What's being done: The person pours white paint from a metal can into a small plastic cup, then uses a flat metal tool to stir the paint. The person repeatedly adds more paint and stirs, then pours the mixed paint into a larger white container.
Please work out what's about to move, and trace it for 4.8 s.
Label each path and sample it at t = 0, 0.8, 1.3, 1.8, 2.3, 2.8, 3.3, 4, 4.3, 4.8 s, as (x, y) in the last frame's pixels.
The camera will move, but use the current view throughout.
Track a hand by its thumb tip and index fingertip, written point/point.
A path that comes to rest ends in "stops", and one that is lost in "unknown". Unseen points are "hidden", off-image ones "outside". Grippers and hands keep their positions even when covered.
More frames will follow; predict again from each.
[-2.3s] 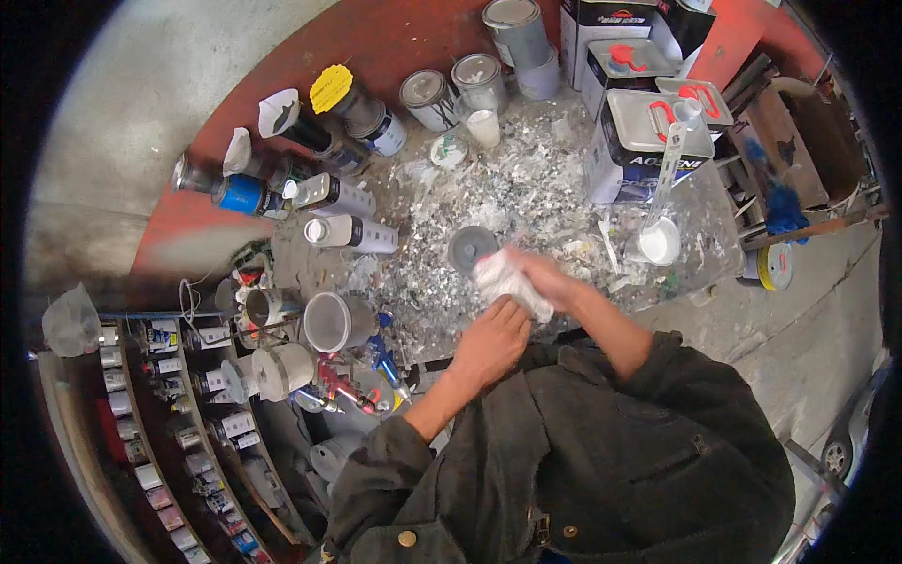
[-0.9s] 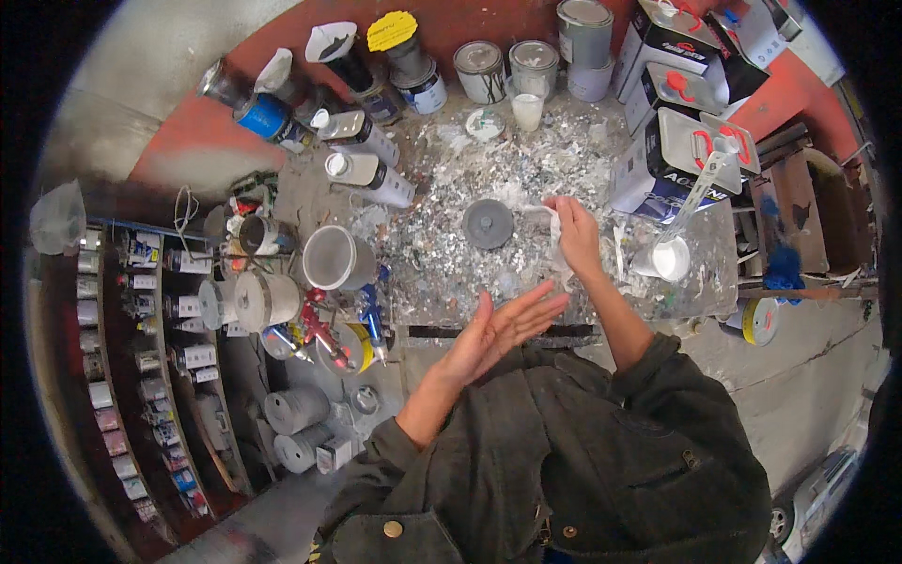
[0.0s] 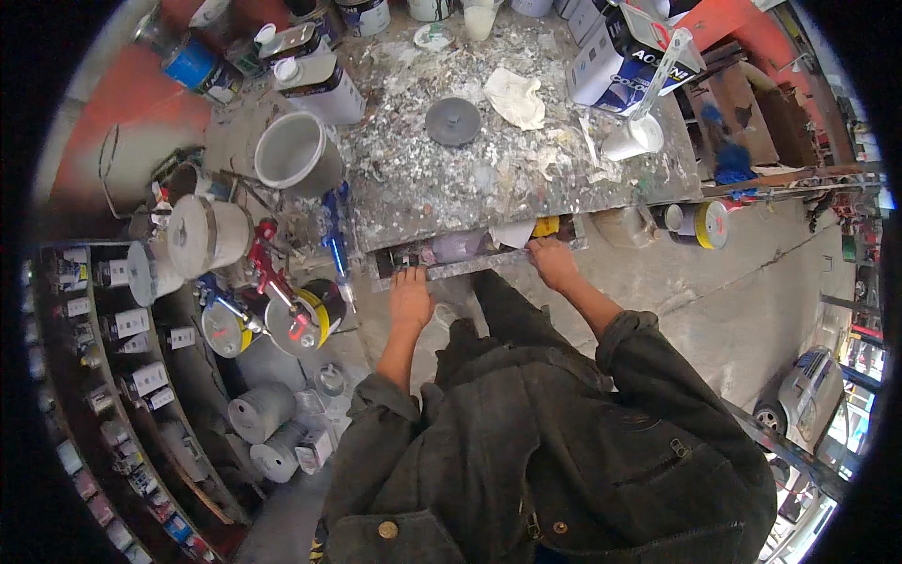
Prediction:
white paper cone strainer: (458, 248) (457, 263) (495, 284) (482, 266) (491, 233) (497, 228) (428, 78) (275, 142) stops
left hand: (430, 295)/(422, 268) (440, 316)/(430, 307) (456, 297)/(453, 278) (450, 276)/(454, 262) (489, 277)/(485, 246) (451, 227)/(461, 227) (442, 217)/(452, 221) (481, 229)/(477, 211) (551, 208)/(548, 185) (625, 170)/(607, 129)
right hand: (535, 256)/(533, 250) (469, 274)/(471, 276) (503, 301)/(517, 295) (495, 325)/(507, 287) (520, 281)/(518, 265) (532, 250)/(545, 242) (468, 137)/(461, 133) (525, 206)/(521, 192) (628, 210)/(620, 205) (684, 185)/(677, 183)

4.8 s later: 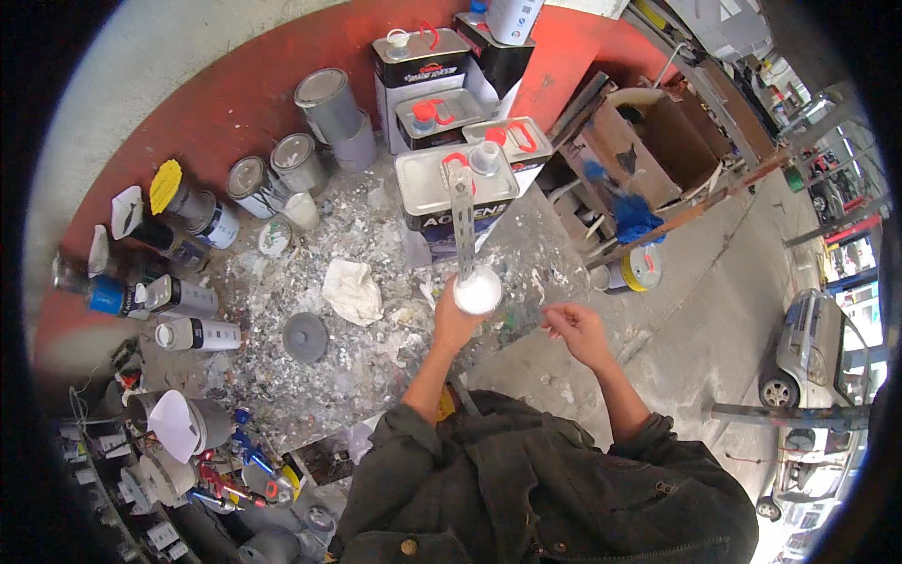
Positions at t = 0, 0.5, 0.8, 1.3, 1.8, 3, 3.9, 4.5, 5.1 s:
small plastic cup of white paint: (476, 292) (379, 411) (335, 466) (321, 441) (304, 401) (344, 386) (354, 372) (356, 371) (366, 364)
flat metal mixing ruler: (462, 219) (305, 382) (241, 470) (221, 434) (233, 383) (255, 347) (279, 324) (280, 322) (296, 311)
large blue-black metal can with red handle: (454, 200) (442, 198) (447, 205) (482, 236) (496, 259) (440, 323) (428, 362) (427, 368) (443, 376)
left hand: (489, 312)/(461, 273) (407, 413)/(369, 396) (370, 458)/(332, 448) (359, 432)/(321, 415) (346, 393)/(320, 377) (382, 385)/(333, 361) (390, 374)/(344, 348) (390, 373)/(343, 348) (399, 369)/(354, 341)
right hand: (549, 315)/(543, 312) (462, 200)/(468, 178) (454, 175)/(462, 156) (521, 205)/(504, 197) (554, 269)/(557, 252) (507, 346)/(490, 275) (506, 356)/(428, 341) (514, 352)/(437, 334) (529, 355)/(460, 336)

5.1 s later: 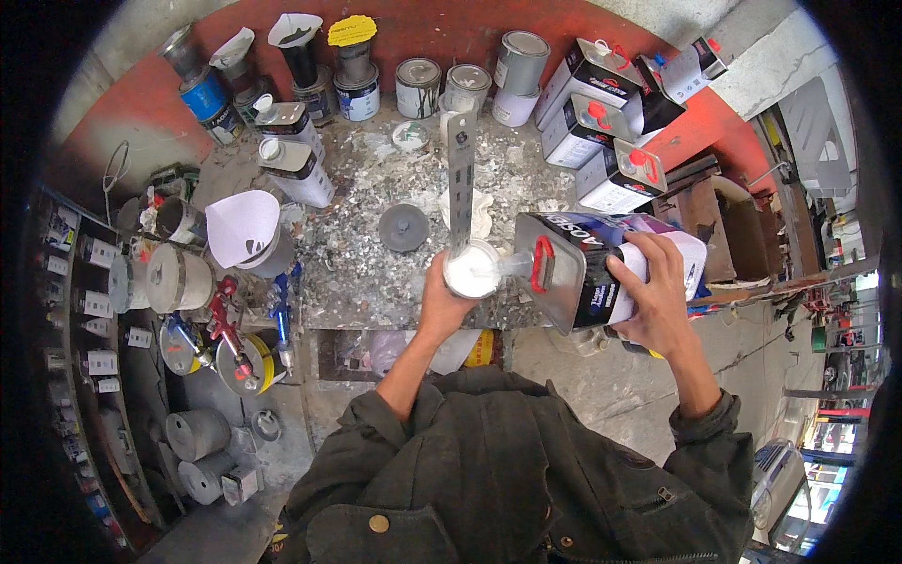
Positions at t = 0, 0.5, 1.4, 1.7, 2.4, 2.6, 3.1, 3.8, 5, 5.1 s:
small plastic cup of white paint: (471, 269) (476, 270) (417, 287) (434, 285) (482, 278) (481, 271) (473, 251) (467, 247) (477, 256) (477, 256)
flat metal mixing ruler: (461, 183) (464, 184) (359, 201) (388, 196) (523, 169) (573, 162) (564, 210) (550, 213) (584, 164) (566, 168)
large blue-black metal can with red handle: (606, 271) (611, 276) (646, 241) stops
left hand: (481, 294)/(454, 251) (486, 298)/(461, 254) (446, 312)/(416, 278) (459, 310)/(429, 272) (497, 316)/(477, 247) (497, 311)/(476, 242) (498, 284)/(467, 223) (493, 279)/(457, 219) (495, 286)/(462, 227) (495, 287)/(462, 227)
right hand: (620, 314)/(605, 260) (624, 325)/(617, 264) (623, 263)/(675, 269) (635, 280)/(679, 281) (508, 230)/(522, 216) (528, 223)/(532, 205) (517, 255)/(513, 244) (506, 250)/(507, 241) (525, 214)/(537, 208) (519, 214)/(534, 210)

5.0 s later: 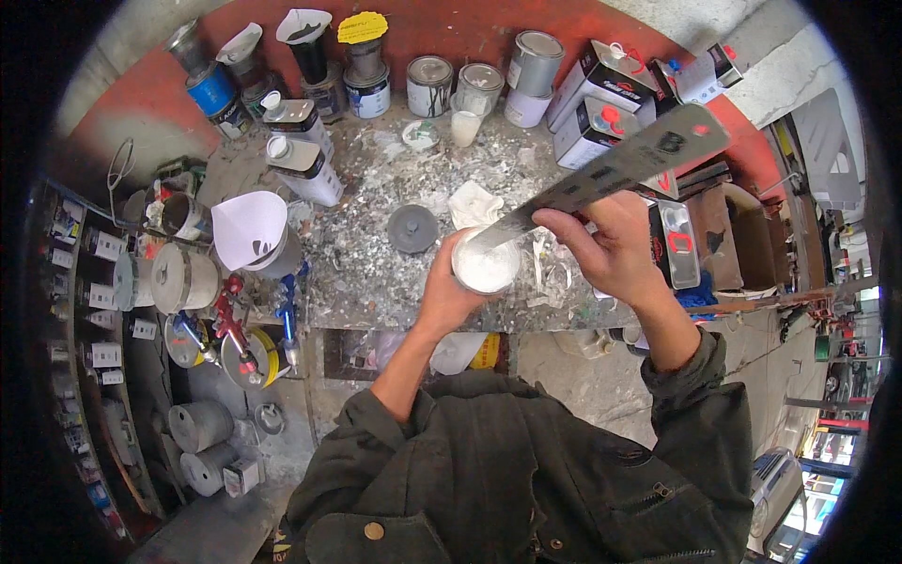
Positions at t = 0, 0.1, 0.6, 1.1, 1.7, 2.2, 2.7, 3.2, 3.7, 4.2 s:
small plastic cup of white paint: (486, 261) (486, 261) (480, 254) (478, 252) (483, 257) (484, 263) (474, 254) (463, 256) (472, 268) (467, 260)
flat metal mixing ruler: (599, 176) (581, 179) (595, 211) (565, 214) (571, 208) (580, 197) (548, 232) (551, 210) (558, 200) (549, 214)
left hand: (503, 292)/(472, 231) (503, 293)/(472, 232) (498, 282)/(465, 226) (496, 281)/(468, 230) (494, 291)/(468, 234) (490, 297)/(462, 238) (485, 286)/(452, 230) (483, 285)/(453, 236) (494, 296)/(465, 242) (501, 285)/(475, 237)
right hand: (538, 225)/(550, 219) (532, 224)/(547, 221) (529, 252)/(528, 239) (514, 253)/(523, 248) (521, 243)/(530, 241) (534, 228)/(536, 220) (506, 254)/(497, 239) (501, 247)/(505, 239) (504, 249)/(502, 231) (521, 266)/(516, 250)

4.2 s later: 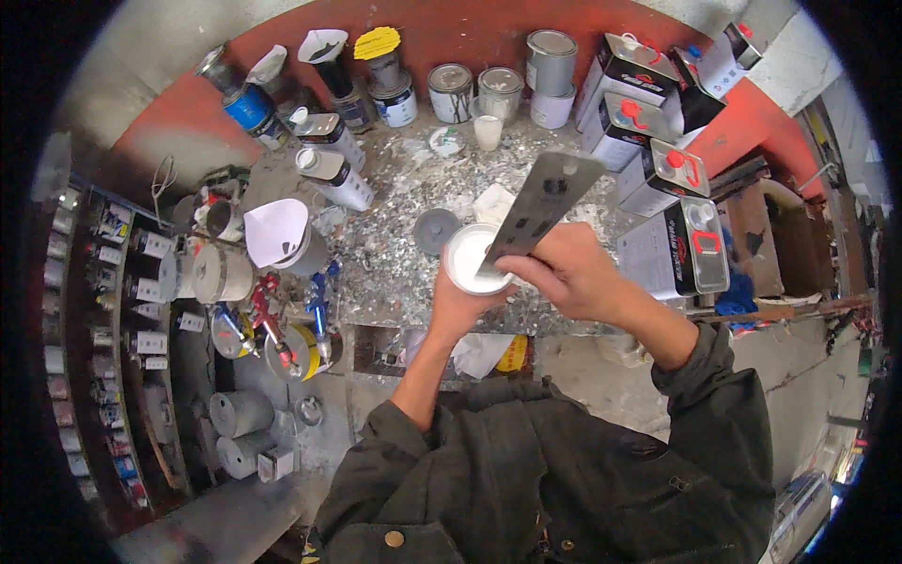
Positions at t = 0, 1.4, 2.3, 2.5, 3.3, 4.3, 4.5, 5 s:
small plastic cup of white paint: (478, 261) (445, 194) (482, 226) (478, 226) (464, 223) (457, 230) (462, 237) (469, 244)
flat metal mixing ruler: (536, 211) (486, 190) (585, 117) (549, 143) (564, 190) (531, 184) (527, 163) (526, 210)
left hand: (512, 286)/(487, 239) (466, 229)/(450, 174) (490, 266)/(482, 203) (489, 267)/(481, 201) (478, 260)/(464, 201) (477, 265)/(458, 206) (483, 269)/(460, 210) (492, 277)/(458, 215)
right hand: (506, 265)/(504, 249) (447, 220)/(439, 209) (494, 174)/(494, 161) (487, 198)/(474, 175) (475, 238)/(479, 232) (469, 236)/(481, 232) (458, 227)/(468, 216) (469, 249)/(477, 245)

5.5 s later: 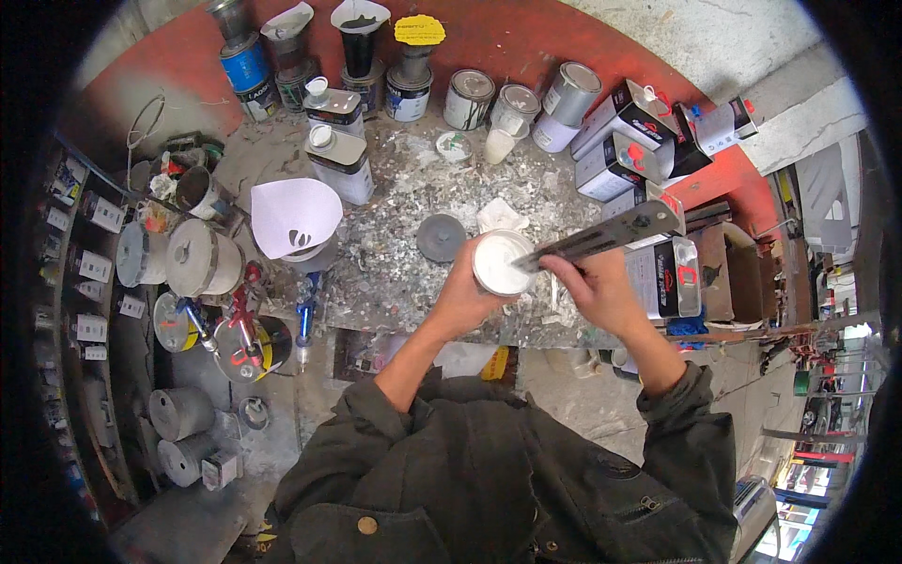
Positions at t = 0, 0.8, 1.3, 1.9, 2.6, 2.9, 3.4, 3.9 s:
small plastic cup of white paint: (505, 264) (507, 262) (506, 259) (497, 260) (502, 278) (505, 244) (498, 232) (492, 230)
flat metal mixing ruler: (598, 237) (606, 242) (592, 243) (593, 244) (582, 170) (621, 191) (609, 134) (622, 132)
left hand: (517, 298)/(494, 236) (521, 291)/(490, 236) (521, 291)/(489, 229) (517, 295)/(489, 231) (495, 328)/(520, 245) (519, 290)/(517, 220) (509, 274)/(491, 207) (505, 272)/(492, 213)
right hand: (545, 261)/(549, 256) (555, 263)/(549, 255) (543, 264)/(537, 255) (541, 270)/(536, 259) (539, 247)/(563, 234) (557, 250)/(585, 255) (565, 192)/(576, 198) (585, 176)/(590, 188)

